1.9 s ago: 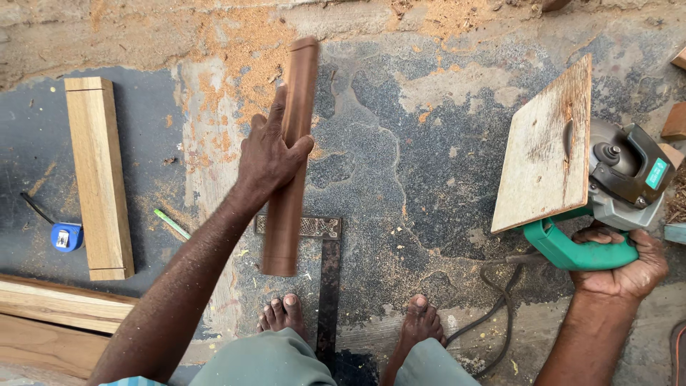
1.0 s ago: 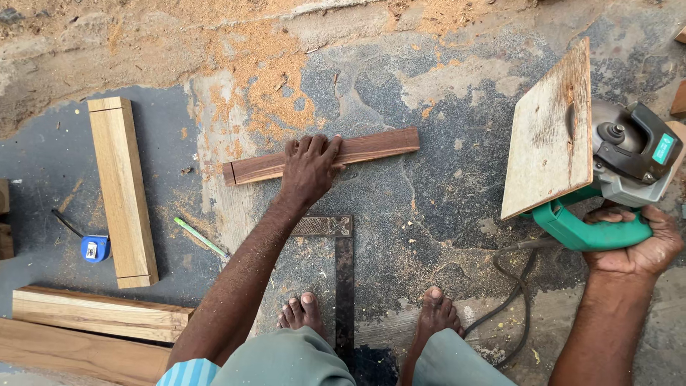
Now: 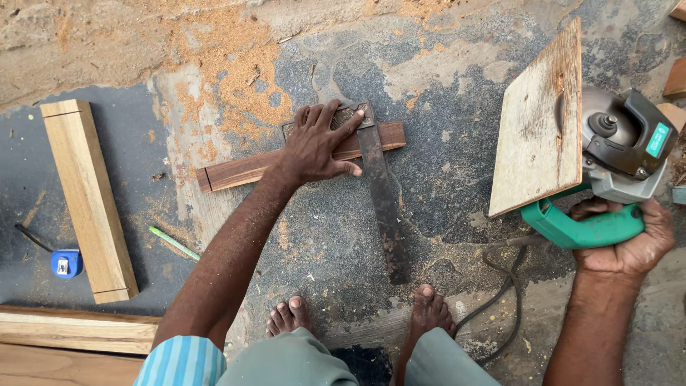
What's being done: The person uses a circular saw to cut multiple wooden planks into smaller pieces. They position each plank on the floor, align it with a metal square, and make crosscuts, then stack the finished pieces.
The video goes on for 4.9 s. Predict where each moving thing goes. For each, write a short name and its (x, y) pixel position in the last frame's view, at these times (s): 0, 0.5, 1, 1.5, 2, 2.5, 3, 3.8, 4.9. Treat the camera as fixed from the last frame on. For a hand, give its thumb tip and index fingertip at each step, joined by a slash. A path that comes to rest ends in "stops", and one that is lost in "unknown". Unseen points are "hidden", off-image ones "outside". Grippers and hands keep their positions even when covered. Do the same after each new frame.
green circular saw with wooden base plate: (592, 147) (501, 170) (464, 166) (463, 156) (463, 146) (464, 141) (463, 136) (460, 120) (586, 147)
metal try square: (372, 161) (375, 159) (382, 146) (382, 141) (383, 138) (381, 139) (379, 139) (376, 139) (349, 228)
left hand: (358, 166)/(360, 115) (358, 163)/(365, 113) (369, 155)/(369, 101) (378, 147)/(373, 89) (375, 143)/(373, 91) (374, 144)/(373, 93) (376, 147)/(374, 94) (373, 152)/(372, 97) (333, 206)/(329, 173)
right hand: (649, 201)/(634, 192) (524, 212)/(547, 168) (483, 204)/(505, 161) (496, 193)/(506, 142) (498, 180)/(505, 131) (497, 174)/(503, 126) (494, 167)/(503, 122) (491, 153)/(500, 102) (655, 199)/(642, 195)

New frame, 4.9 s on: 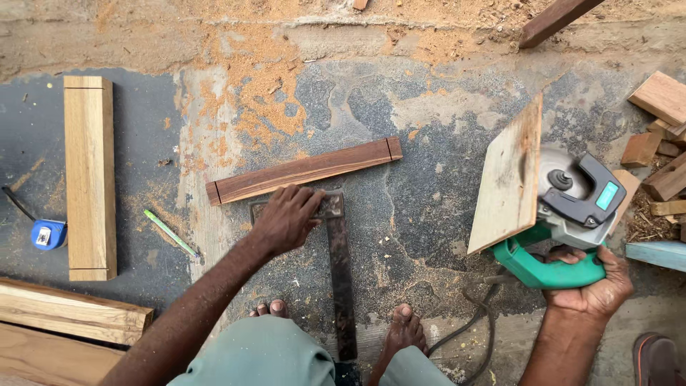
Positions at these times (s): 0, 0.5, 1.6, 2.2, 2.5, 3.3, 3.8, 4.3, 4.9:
green circular saw with wooden base plate: (552, 198) (553, 201) (491, 215) (502, 205) (507, 199) (546, 201) (547, 203) (539, 204) (471, 210)
metal try square: (337, 241) (320, 250) (320, 250) (320, 250) (320, 250) (320, 250) (320, 250) (352, 183) (364, 177)
dark brown wooden plank: (305, 172) (303, 158) (60, 157) (61, 183) stops
pale streaked wooden plank: (64, 311) (64, 311) (64, 311) outside outside (301, 160) (300, 164) stops
left hand: (322, 221)/(322, 190) (314, 156)/(317, 144) (83, 155)/(56, 128) (145, 333)/(129, 284) (128, 313)/(103, 272) (270, 204)/(261, 138) (310, 231)/(309, 186) (323, 172)/(328, 143) (350, 193)/(360, 135)
right hand: (606, 251)/(596, 246) (604, 252)/(588, 241) (412, 264)/(407, 267) (410, 265)/(404, 267) (450, 269)/(440, 267) (598, 248)/(581, 234) (605, 251)/(589, 243) (591, 252)/(579, 244) (498, 251)/(517, 217)

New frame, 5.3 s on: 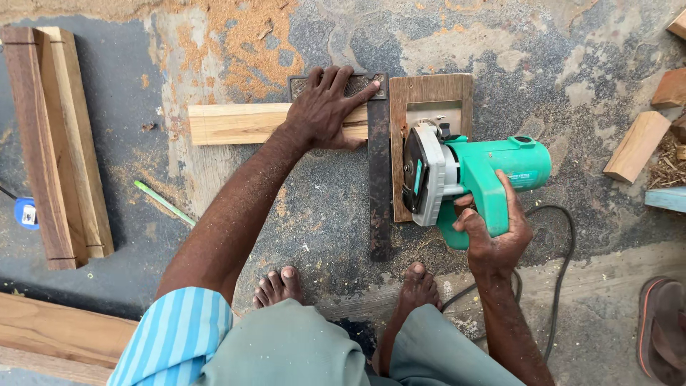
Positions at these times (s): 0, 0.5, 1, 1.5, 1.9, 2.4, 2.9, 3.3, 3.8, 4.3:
green circular saw with wooden base plate: (461, 166) (460, 151) (460, 145) (461, 139) (463, 126) (464, 96) (527, 94) (567, 146) stops
metal try square: (378, 131) (378, 125) (381, 123) (384, 123) (386, 125) (384, 123) (378, 125) (335, 218) stops
pale streaked wooden plank: (295, 122) (300, 115) (301, 113) (304, 113) (303, 114) (302, 113) (309, 117) (307, 123) (309, 154) (305, 124)
left hand: (364, 153)/(374, 85) (374, 145)/(381, 74) (375, 144)/(384, 72) (374, 142)/(383, 74) (376, 143)/(384, 74) (375, 142)/(384, 74) (370, 117)/(366, 60) (326, 193)/(317, 155) (324, 162)/(319, 141) (309, 125)/(295, 123)
right hand: (471, 208)/(497, 170) (482, 191)/(503, 149) (485, 185)/(506, 141) (485, 178)/(506, 135) (488, 163)/(508, 119) (489, 127)/(508, 82) (602, 119)/(594, 102) (622, 198)/(615, 191) (625, 200)/(618, 200) (626, 196)/(618, 194)

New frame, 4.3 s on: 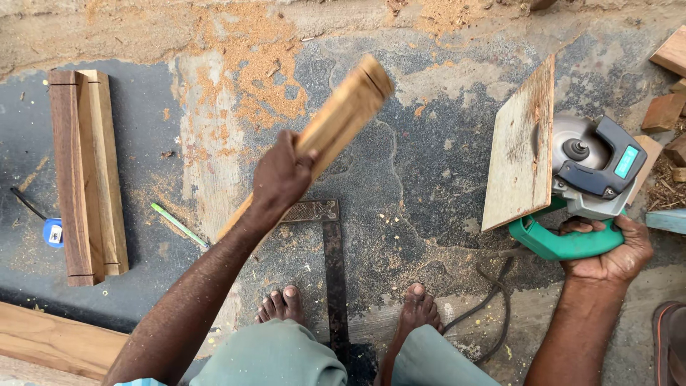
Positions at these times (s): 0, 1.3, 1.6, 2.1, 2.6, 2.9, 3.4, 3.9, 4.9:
green circular saw with wooden base plate: (563, 172) (551, 175) (525, 177) (458, 180) (462, 159) (462, 152) (461, 143) (460, 141) (521, 124)
metal try square: (332, 244) (374, 156) (377, 157) (381, 147) (387, 140) (387, 137) (388, 137) (388, 138) (377, 140)
pale streaked wooden plank: (305, 152) (310, 142) (310, 142) (307, 144) (310, 139) stops
left hand: (309, 154)/(297, 152) (363, 172)/(374, 108) (360, 171)/(376, 108) (360, 163)/(374, 103) (371, 157)/(381, 96) (372, 156)/(380, 95) (373, 157)/(382, 94) (374, 157)/(382, 94) (365, 133)/(362, 81)
right hand: (624, 218)/(616, 217) (618, 222)/(604, 213) (575, 219)/(570, 204) (471, 217)/(495, 179) (485, 193)/(501, 152) (485, 186)/(500, 143) (487, 177)/(502, 132) (487, 172)/(501, 128) (594, 148)/(581, 134)

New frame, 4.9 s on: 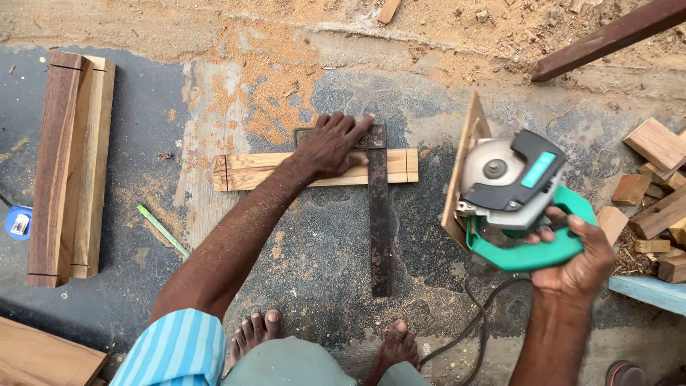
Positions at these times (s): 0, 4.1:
green circular saw with wooden base plate: (512, 188) (530, 218)
metal try square: (377, 180) (331, 251)
pale streaked wooden plank: (315, 169) (112, 185)
tan wooden plank: (43, 354) outside
left hand: (365, 170)/(369, 121) (8, 324)/outside
right hand: (576, 223)/(564, 206) (586, 269)/(577, 266)

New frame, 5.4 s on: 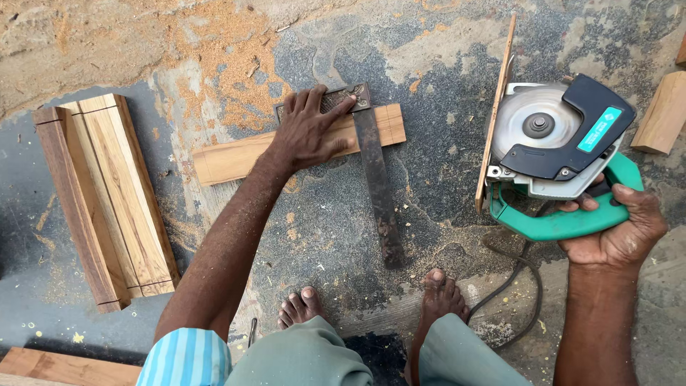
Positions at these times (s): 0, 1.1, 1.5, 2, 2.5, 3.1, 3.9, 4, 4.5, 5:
green circular saw with wooden base plate: (557, 145) (461, 151) (460, 143) (458, 135) (459, 118) (445, 76) (577, 108) (581, 105) stops
metal try square: (370, 145) (396, 126) (393, 123) (394, 123) (394, 127) (393, 128) (353, 209) (350, 227) (350, 234) (350, 234)
tan wooden plank: (299, 145) (296, 142) (296, 141) (297, 138) (297, 139) (296, 139) (305, 145) (305, 145) (312, 171) (289, 130)
left hand: (349, 145)/(351, 96) (373, 151)/(366, 85) (374, 150)/(366, 84) (375, 149)/(367, 84) (375, 147)/(368, 83) (377, 148)/(370, 85) (334, 194)/(321, 164) (338, 206)/(322, 171) (325, 174)/(316, 158) (294, 137)/(284, 144)
right hand: (623, 195)/(612, 182) (490, 189)/(502, 143) (492, 181)/(505, 133) (492, 171)/(505, 124) (490, 151)/(503, 102) (479, 100)/(488, 50) (660, 144)/(647, 133) (666, 139)/(653, 131) stops

